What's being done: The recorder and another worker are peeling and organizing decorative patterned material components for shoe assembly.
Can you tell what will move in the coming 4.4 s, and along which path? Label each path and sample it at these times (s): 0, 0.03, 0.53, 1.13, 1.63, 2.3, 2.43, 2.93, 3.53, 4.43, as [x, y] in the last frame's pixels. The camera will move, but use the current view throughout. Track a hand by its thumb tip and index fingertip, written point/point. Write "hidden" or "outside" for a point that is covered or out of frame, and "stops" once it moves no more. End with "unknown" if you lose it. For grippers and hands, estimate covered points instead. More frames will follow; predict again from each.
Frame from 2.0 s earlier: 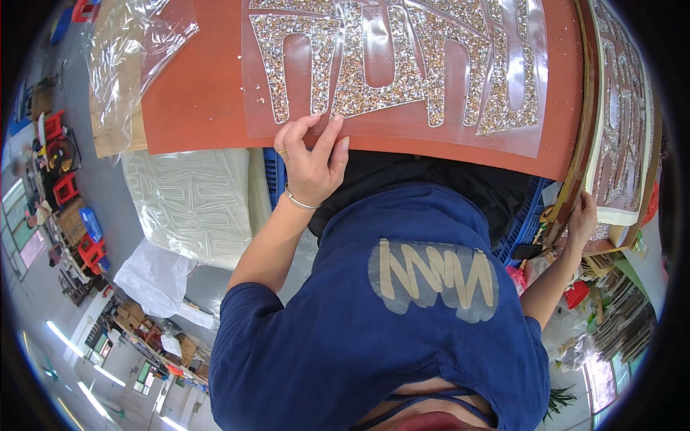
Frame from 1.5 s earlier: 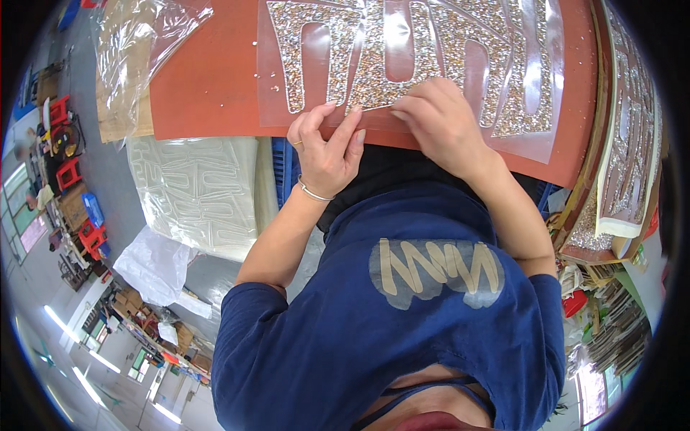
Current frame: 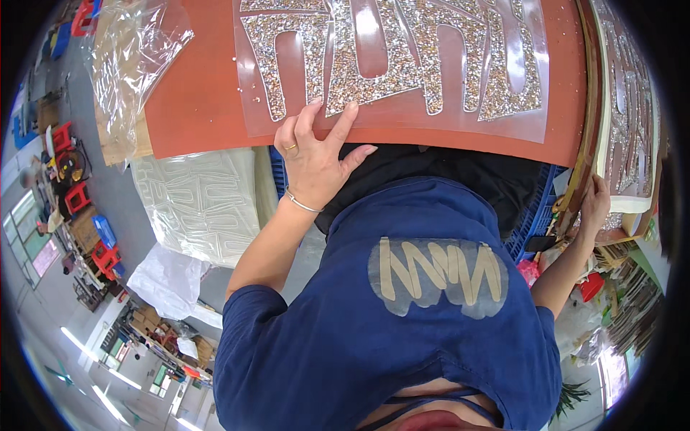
left hand: [372, 150]/[355, 109] [371, 149]/[356, 109] [321, 139]/[298, 118] [323, 147]/[322, 139] [286, 161]/[279, 154] [299, 126]/[281, 113] [300, 122]/[282, 111] [275, 124]/[267, 112] [278, 116]/[270, 108] [290, 114]/[278, 99]
right hand: [594, 179]/[594, 173] [594, 178]/[594, 172] [609, 137]/[612, 132] [294, 108]/[286, 102] [305, 125]/[286, 112] [607, 167]/[609, 166] [600, 181]/[602, 179] [601, 170]/[604, 165] [296, 102]/[285, 102] [294, 100]/[272, 83]

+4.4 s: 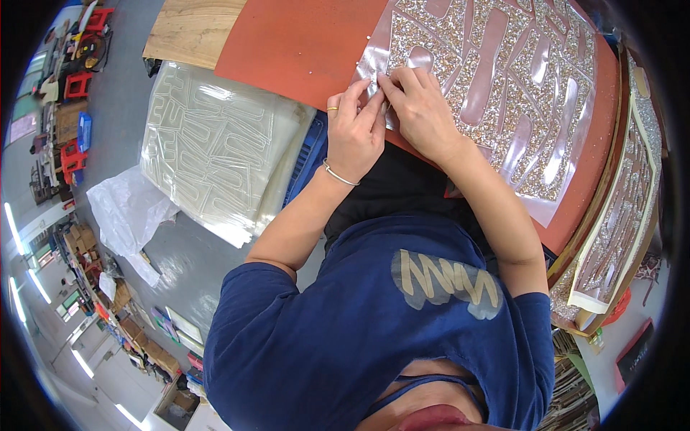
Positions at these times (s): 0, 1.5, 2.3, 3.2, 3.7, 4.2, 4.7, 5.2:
left hand: [381, 112]/[382, 94] [383, 103]/[378, 92] [390, 91]/[376, 84] [362, 96]/[361, 84] [366, 96]/[369, 86] [374, 102]/[375, 90] [377, 101]/[378, 87] [362, 88]/[362, 77]
right hand: [394, 102]/[385, 78] [432, 92]/[418, 71] [438, 81]/[430, 57] [565, 200]/[570, 190] [390, 96]/[383, 88] [391, 81]/[392, 71] [387, 92]/[389, 84] [578, 223]/[586, 216]

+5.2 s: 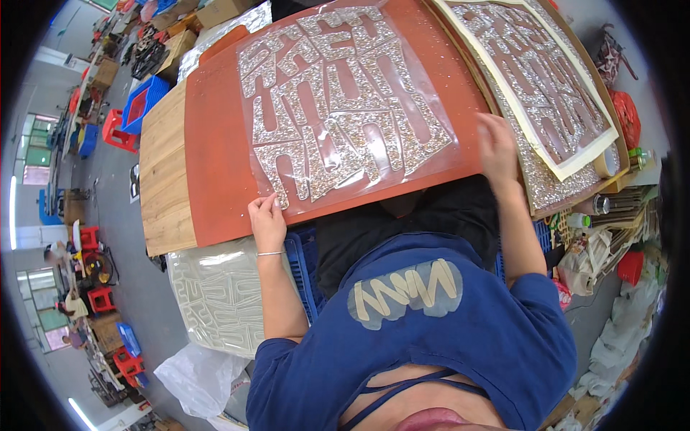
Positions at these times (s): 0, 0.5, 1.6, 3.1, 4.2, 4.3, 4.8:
rhinestone-filled clear pattern sheet: [336, 102] [336, 102] [328, 110] [305, 113] [334, 83] stops
left hand: [277, 202]/[274, 195] [293, 202]/[280, 192] [236, 199]/[239, 197] [236, 212]/[237, 208] [357, 179]/[354, 163] [355, 182]/[352, 165] [371, 189]/[362, 165]
right hand: [483, 128]/[482, 116] [534, 167]/[534, 166] [462, 142]/[463, 138] [395, 58]/[398, 63] [396, 28]/[403, 30] [397, 25]/[404, 27] [419, 162]/[399, 150]

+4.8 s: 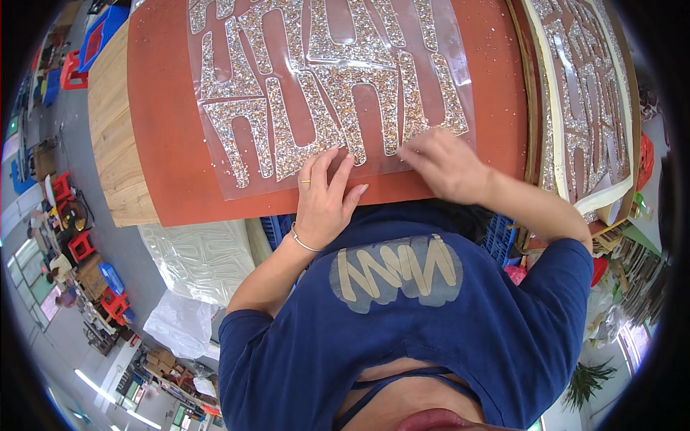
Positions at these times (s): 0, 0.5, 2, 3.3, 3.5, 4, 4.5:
left hand: [359, 187]/[351, 158] [363, 184]/[356, 161] [394, 202]/[403, 194] [212, 100]/[197, 86] outside outside outside
right hand: [425, 169]/[404, 150] [403, 185]/[394, 153] [471, 141]/[469, 126] [542, 31]/[511, 13] outside unknown

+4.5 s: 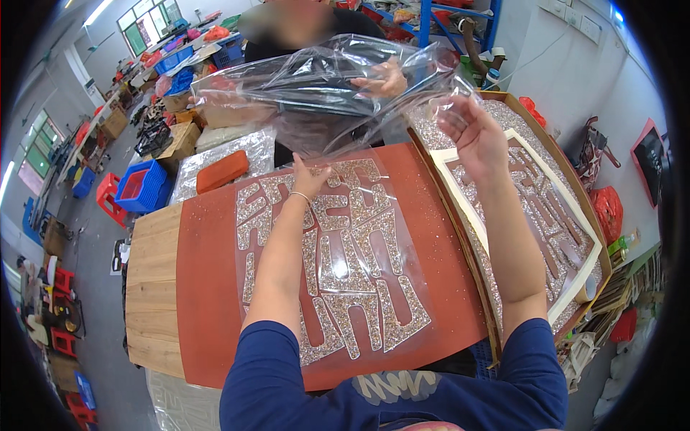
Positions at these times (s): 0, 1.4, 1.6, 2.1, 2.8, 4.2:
thin transparent plastic film: [334, 95] [389, 229] [402, 238] [369, 312] [335, 329] [313, 322]
left hand: [329, 171]/[295, 153] [300, 256]/[302, 239] [316, 263]/[318, 247] [233, 331]/[231, 340] [237, 354]/[245, 360] [239, 346]/[223, 344]
right hand: [473, 101]/[455, 99] [433, 236]/[416, 250] [437, 242]/[420, 260] [438, 304]/[428, 313] [441, 328]/[442, 331] [441, 339]/[431, 329]

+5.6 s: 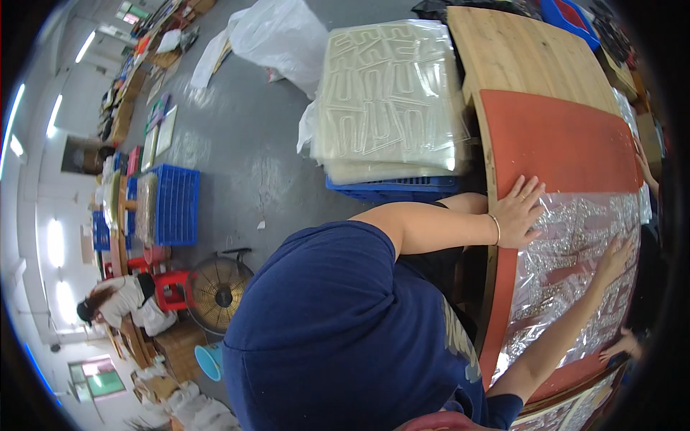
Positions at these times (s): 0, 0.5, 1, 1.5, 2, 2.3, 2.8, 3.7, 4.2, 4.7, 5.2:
empty clear embossed mold sheet: [388, 95] [388, 95] [388, 95] [386, 92] [383, 94] [382, 94] [381, 96] [370, 36] [510, 27] [580, 248] [577, 302]
left hand: [536, 237]/[542, 207] [387, 161]/[375, 130] [369, 141]/[337, 137] [349, 137]/[327, 137] [347, 145]/[341, 146] [343, 139]/[323, 134] [353, 142]/[336, 139] [276, 59]/[273, 67] outside [518, 200]/[516, 199] [547, 215]/[545, 209]
right hand: [590, 237]/[605, 235] [565, 213]/[583, 203] [484, 214]/[503, 198] [482, 215]/[493, 200] [368, 209]/[388, 136] [369, 214]/[366, 190] [464, 169]/[470, 150] [457, 137]/[438, 145] [522, 157]/[511, 151] [565, 340]/[566, 338] [573, 361]/[579, 359]

